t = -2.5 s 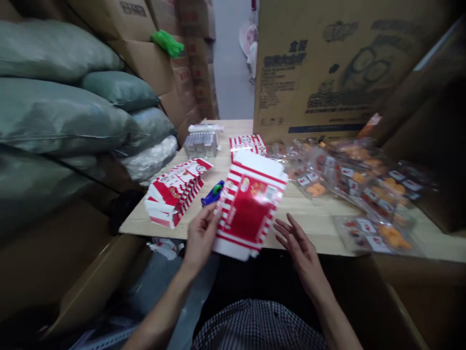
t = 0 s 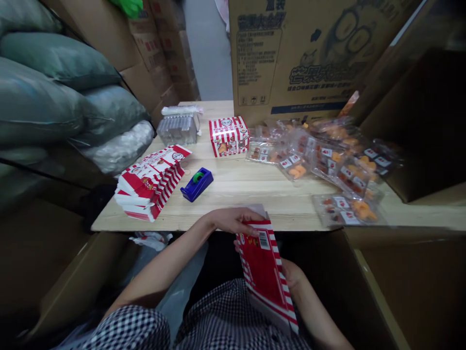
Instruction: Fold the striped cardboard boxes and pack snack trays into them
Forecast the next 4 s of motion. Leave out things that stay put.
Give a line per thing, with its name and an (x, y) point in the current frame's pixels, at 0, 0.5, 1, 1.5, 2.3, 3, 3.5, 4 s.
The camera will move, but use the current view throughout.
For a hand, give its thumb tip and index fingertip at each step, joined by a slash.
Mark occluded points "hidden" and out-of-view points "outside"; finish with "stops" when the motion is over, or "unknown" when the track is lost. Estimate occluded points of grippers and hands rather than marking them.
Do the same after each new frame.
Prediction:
red and white striped cardboard box: (265, 272) (271, 262) (254, 260) (258, 255) (253, 248) (250, 256) (254, 265) (253, 268)
left hand: (264, 239)/(269, 242) (256, 232)/(250, 196) (253, 246)/(247, 225) (260, 244)/(253, 224) (247, 240)/(246, 232) (237, 225)/(239, 223) (237, 231)/(233, 218) (237, 224)/(232, 228)

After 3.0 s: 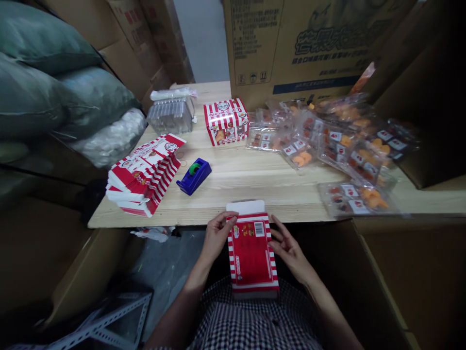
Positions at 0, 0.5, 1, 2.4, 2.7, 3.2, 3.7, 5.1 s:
red and white striped cardboard box: (253, 252) (258, 263) (258, 265) (260, 269) (262, 269) (262, 265) (262, 271) (270, 254)
left hand: (238, 220)/(240, 217) (238, 226)/(233, 213) (237, 219)/(232, 223) (249, 230)/(258, 225) (251, 228)/(259, 222) (255, 222)/(262, 224) (253, 242)/(263, 227) (179, 182)/(181, 186)
right hand: (273, 240)/(273, 216) (274, 227)/(269, 219) (268, 222)/(271, 225) (278, 227)/(271, 229) (271, 229)/(263, 222) (272, 222)/(262, 223) (277, 238)/(265, 228) (284, 230)/(278, 221)

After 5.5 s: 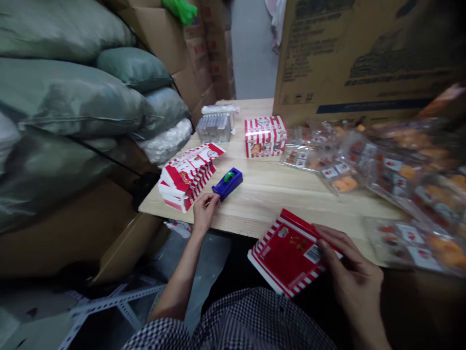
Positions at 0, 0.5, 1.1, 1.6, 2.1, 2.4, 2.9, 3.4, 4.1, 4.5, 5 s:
red and white striped cardboard box: (288, 255) (295, 226) (297, 243) (281, 238) (271, 205) (274, 204) (264, 206) (264, 206) (275, 221) (278, 225) (278, 225)
clear wrapped snack tray: (417, 246) (417, 246) (417, 246) (417, 246) (417, 246) (440, 246) (344, 217) (257, 168) (205, 219) (220, 225) (243, 221)
left hand: (220, 197)/(221, 199) (298, 228)/(271, 195) (299, 230)/(291, 212) (278, 231)/(281, 212) (266, 197)/(264, 184) (286, 211)/(290, 197) (319, 235)/(335, 209) (242, 179)/(243, 172) (197, 228)/(190, 219) (213, 223)/(215, 214) (240, 216)/(238, 207)
right hand: (323, 248)/(319, 236) (313, 251)/(307, 240) (330, 249)/(327, 236) (322, 228)/(316, 215) (341, 217)/(350, 206) (381, 235)/(392, 223) (336, 238)/(326, 227) (322, 204)/(334, 185) (265, 238)/(261, 203) (268, 244)/(262, 205) (269, 244)/(262, 206)

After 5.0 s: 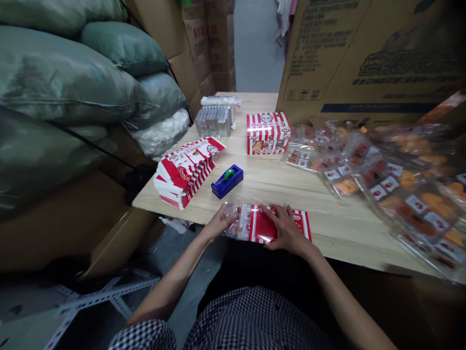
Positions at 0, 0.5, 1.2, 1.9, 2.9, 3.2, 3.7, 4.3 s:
red and white striped cardboard box: (278, 225) (287, 246) (307, 223) (299, 214) (282, 293) (279, 297) (281, 293) (283, 294)
clear wrapped snack tray: (244, 222) (264, 228) (319, 224) (313, 217) hidden hidden hidden hidden
left hand: (240, 215)/(237, 205) (252, 232)/(260, 224) (291, 232)/(298, 219) (285, 205)/(289, 190) (273, 251)/(277, 243) (266, 251)/(271, 246) (272, 253)/(278, 247) (282, 252)/(290, 247)
right hand: (268, 243)/(262, 206) (265, 260)/(282, 220) (336, 239)/(337, 214) (324, 212)/(322, 214) (309, 260)/(308, 253) (304, 262)/(300, 256) (301, 265)/(291, 254) (301, 260)/(292, 252)

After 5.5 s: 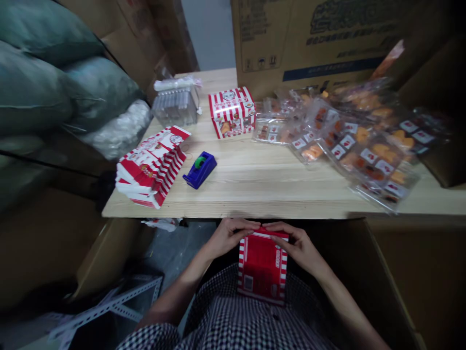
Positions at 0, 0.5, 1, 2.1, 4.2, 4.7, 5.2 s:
red and white striped cardboard box: (263, 264) (265, 265) (265, 263) (274, 192) (427, 251) hidden hidden
red and white striped cardboard box: (152, 158) (152, 158) (152, 158) (152, 158) (152, 158) (154, 156) (144, 141)
left hand: (254, 232)/(263, 229) (189, 170)/(187, 174) unknown
right hand: (272, 236)/(264, 229) (272, 235)/(265, 230) (274, 233)/(268, 226) (279, 200)/(289, 175) unknown

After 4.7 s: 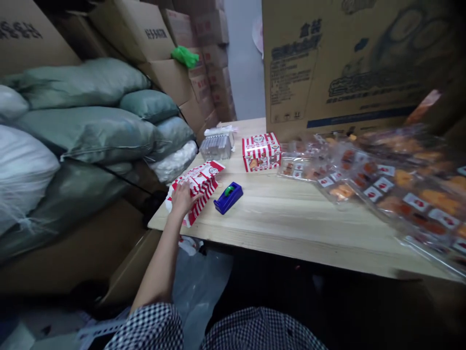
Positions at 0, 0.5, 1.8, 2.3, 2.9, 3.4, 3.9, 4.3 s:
red and white striped cardboard box: (195, 182) (192, 170) (284, 285) (286, 287) (288, 271) (282, 249) (289, 258) (291, 271)
left hand: (200, 191)/(190, 184) (177, 186)/(178, 184) (279, 265)/(281, 267) (281, 268)/(288, 269) (294, 248)/(295, 242) (288, 260)/(274, 233) (286, 254)/(275, 236) (290, 261)/(280, 239)

